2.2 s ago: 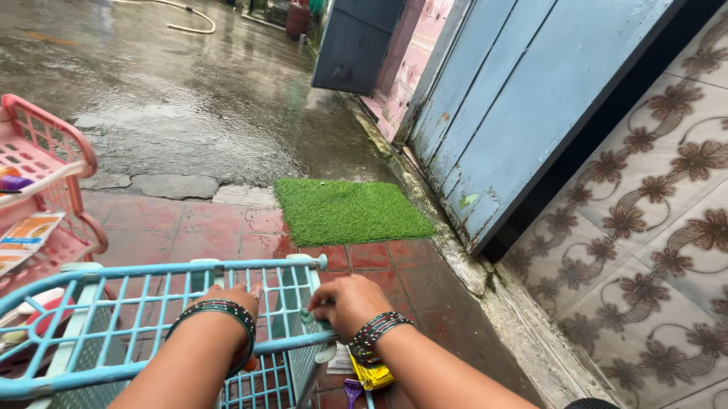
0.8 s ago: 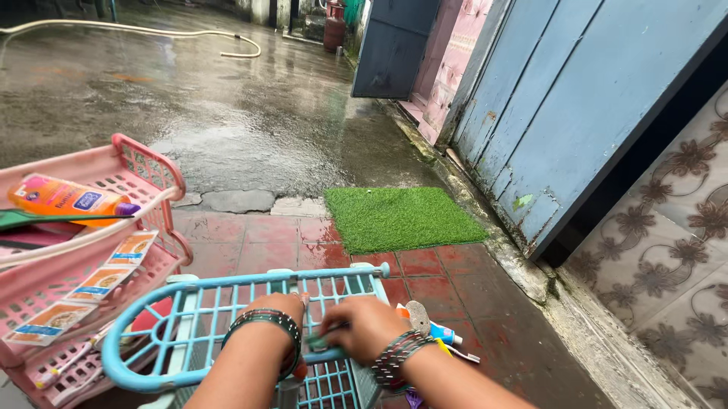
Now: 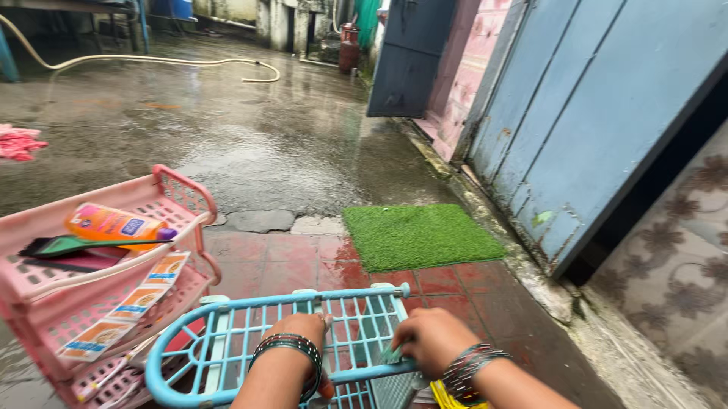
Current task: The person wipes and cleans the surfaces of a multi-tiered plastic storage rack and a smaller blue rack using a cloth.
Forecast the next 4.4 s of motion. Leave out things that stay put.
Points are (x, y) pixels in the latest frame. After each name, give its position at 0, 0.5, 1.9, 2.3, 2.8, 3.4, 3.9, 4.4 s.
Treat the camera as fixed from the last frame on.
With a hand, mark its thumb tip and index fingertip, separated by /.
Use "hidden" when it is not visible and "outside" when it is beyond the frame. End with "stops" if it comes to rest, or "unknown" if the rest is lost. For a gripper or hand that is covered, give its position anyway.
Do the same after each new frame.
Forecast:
blue plastic tiered rack: (282, 352) (301, 355) (241, 356) (241, 358) (241, 354) (250, 359) (254, 354) (244, 352)
green scrub cloth with steel wool: (392, 353) (422, 344) (356, 402) (362, 389) (357, 397) (393, 363) (419, 339) (409, 336)
left hand: (327, 341)/(318, 325) (264, 316)/(224, 316) (333, 385)/(334, 313) (326, 368)/(340, 313) (338, 329)/(304, 305) (325, 376)/(330, 321) (281, 315)/(284, 285) (331, 337)/(325, 312)
right hand: (403, 351)/(398, 346) (419, 339)/(418, 333) (372, 395)/(365, 386) (375, 379)/(371, 371) (372, 394)/(365, 384) (384, 396)/(377, 393) (424, 329)/(414, 327) (410, 328)/(405, 322)

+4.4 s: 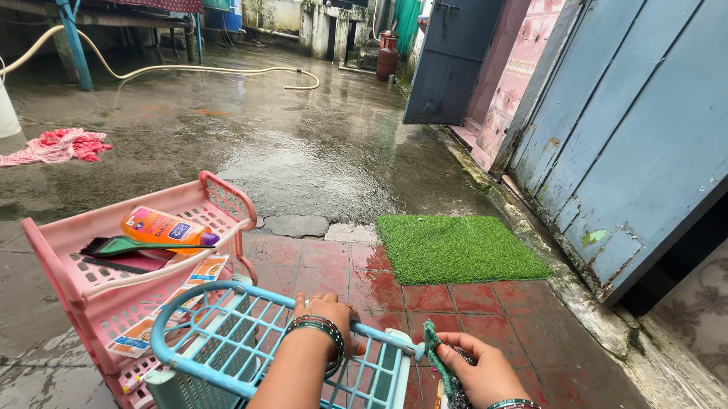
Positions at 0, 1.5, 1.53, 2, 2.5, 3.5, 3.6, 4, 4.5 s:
blue plastic tiered rack: (273, 361) (313, 345) (315, 344) (312, 342) (309, 338) (336, 352) (333, 349) (334, 352) (364, 377)
green scrub cloth with steel wool: (441, 358) (426, 395) (430, 399) (428, 402) (431, 380) (421, 375) (426, 374) (433, 376) (435, 382)
left hand: (360, 353)/(354, 326) (398, 400)/(416, 385) (397, 399)/(415, 386) (391, 394)/(409, 378) (384, 368)/(402, 369) (293, 357)/(300, 315) (290, 348)/(293, 312) (291, 348)/(273, 312) (305, 386)/(291, 356)
right hand: (442, 349)/(437, 342) outside/(433, 397) outside/(435, 400) outside/(432, 408) outside/(425, 390) (432, 361)/(428, 366) (431, 356)/(424, 357) (444, 355)/(437, 345) (442, 367)/(434, 357)

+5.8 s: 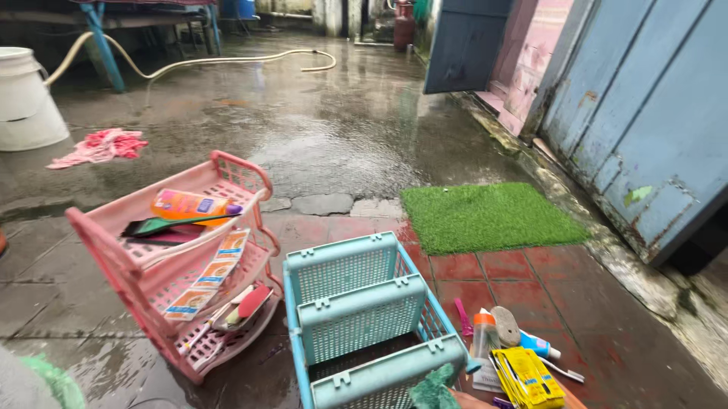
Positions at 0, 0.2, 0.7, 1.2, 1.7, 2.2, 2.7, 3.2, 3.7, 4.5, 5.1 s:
blue plastic tiered rack: (366, 324) (366, 310) (365, 305) (369, 306) (365, 306) (364, 310) (368, 308) (367, 301) (372, 306) (370, 304) (365, 311)
green scrub cloth with steel wool: (433, 391) (417, 373) (355, 363) (366, 362) (355, 365) (370, 341) (381, 358) (367, 348) (333, 368) (334, 370) (338, 377)
left hand: (394, 408)/(385, 407) (403, 387)/(396, 392) (334, 371)/(333, 348) (336, 371)/(342, 361) (330, 372)/(336, 361) (320, 366)/(322, 357) (320, 372)/(322, 364) (334, 396)/(319, 364) (333, 402)/(320, 351) (336, 403)/(320, 342) outside/(319, 346)
right hand: (443, 368)/(436, 368) (433, 361)/(426, 364) (367, 381)/(364, 367) (365, 364)/(362, 353) (362, 365)/(363, 354) (390, 345)/(377, 332) (395, 358)/(379, 348) (385, 355)/(369, 339) (340, 394)/(330, 374) (344, 390)/(334, 377) (350, 396)/(340, 375)

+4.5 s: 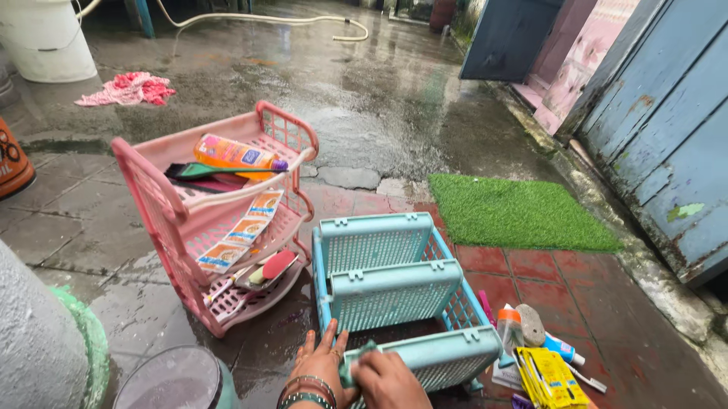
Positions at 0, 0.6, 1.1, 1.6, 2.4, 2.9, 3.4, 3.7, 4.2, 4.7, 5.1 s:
blue plastic tiered rack: (398, 301) (394, 307) (400, 303) (395, 309) (395, 305) (396, 306) (395, 302) (395, 300) (396, 306) (393, 308) (381, 308)
green scrub cloth with steel wool: (356, 362) (357, 370) (356, 365) (440, 390) (397, 348) (393, 347) (395, 346) (473, 344) (420, 340) (429, 347) (472, 350)
left hand: (355, 396)/(342, 332) (352, 404)/(341, 335) outside/(349, 332) (379, 408)/(366, 315) (377, 371)/(379, 343) (372, 373)/(378, 342) (377, 378)/(378, 344) (377, 375)/(376, 344) (374, 362)/(365, 334) (374, 383)/(374, 349) (419, 355)/(419, 328)
right hand: (364, 384)/(357, 370) (367, 391)/(359, 368) (374, 387)/(361, 364) (449, 394)/(443, 378) (407, 398)/(395, 355) (407, 389)/(395, 350) (409, 385)/(399, 351) (484, 358)/(480, 335) (417, 388)/(404, 348) (439, 379)/(431, 345) (488, 370)/(482, 340)

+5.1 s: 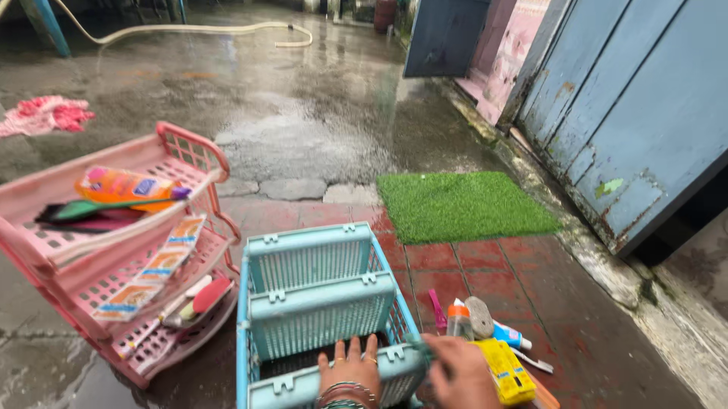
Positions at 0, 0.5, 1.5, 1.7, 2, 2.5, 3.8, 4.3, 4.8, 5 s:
green scrub cloth with steel wool: (419, 349) (422, 346) (411, 348) (415, 357) (413, 348) (427, 374) (433, 350) (441, 373) (416, 336) (412, 334)
left hand: (366, 363)/(366, 333) (372, 358)/(368, 335) (376, 359)/(372, 344) (375, 349)/(371, 342) (375, 356)/(372, 347) (375, 359)/(372, 342) (382, 338)/(367, 330) (381, 358)/(377, 338) (352, 362)/(347, 347) (357, 361)/(351, 347)
right hand: (436, 367)/(428, 337) (422, 380)/(410, 354) (422, 353)/(415, 346) (423, 367)/(415, 354) (421, 361)/(413, 348) (435, 388)/(421, 371) (425, 370)/(421, 340) (446, 389)/(444, 365) (431, 364)/(408, 337) (426, 361)/(411, 338)

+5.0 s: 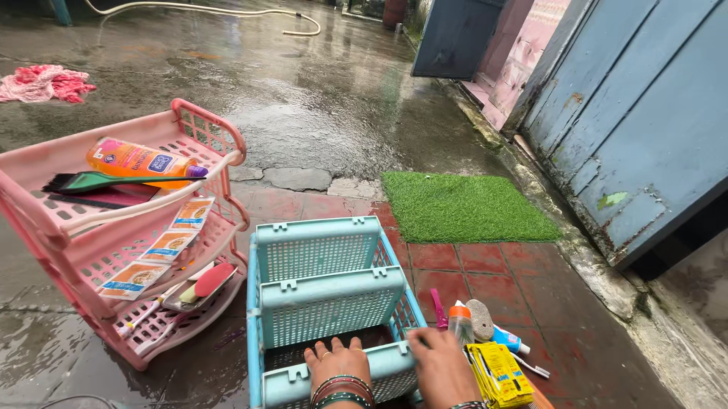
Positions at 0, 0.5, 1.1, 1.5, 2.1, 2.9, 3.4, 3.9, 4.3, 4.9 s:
blue plastic tiered rack: (336, 311) (336, 313) (342, 305) (342, 307) (342, 309) (348, 315) (350, 297) (388, 281) (377, 260) (360, 267)
green scrub cloth with steel wool: (412, 334) (464, 362) (350, 365) (342, 358) (387, 346) (357, 358) (399, 358) (536, 295) (505, 279) (472, 243)
left hand: (357, 359)/(351, 343) (322, 376)/(316, 363) (319, 374)/(316, 353) (300, 382)/(314, 362) (297, 382)/(316, 364) outside/(305, 362) (332, 383)/(317, 356) (301, 277)/(313, 294) (311, 258)/(286, 273) (277, 253)/(247, 268)
right hand: (425, 362)/(411, 339) (471, 348)/(470, 335) (361, 382)/(355, 365) (356, 389)/(342, 365) (406, 373)/(378, 345) (367, 398)/(351, 362) (399, 364)/(380, 347) (546, 304)/(541, 270) (513, 291)/(502, 255) (479, 256)/(468, 229)

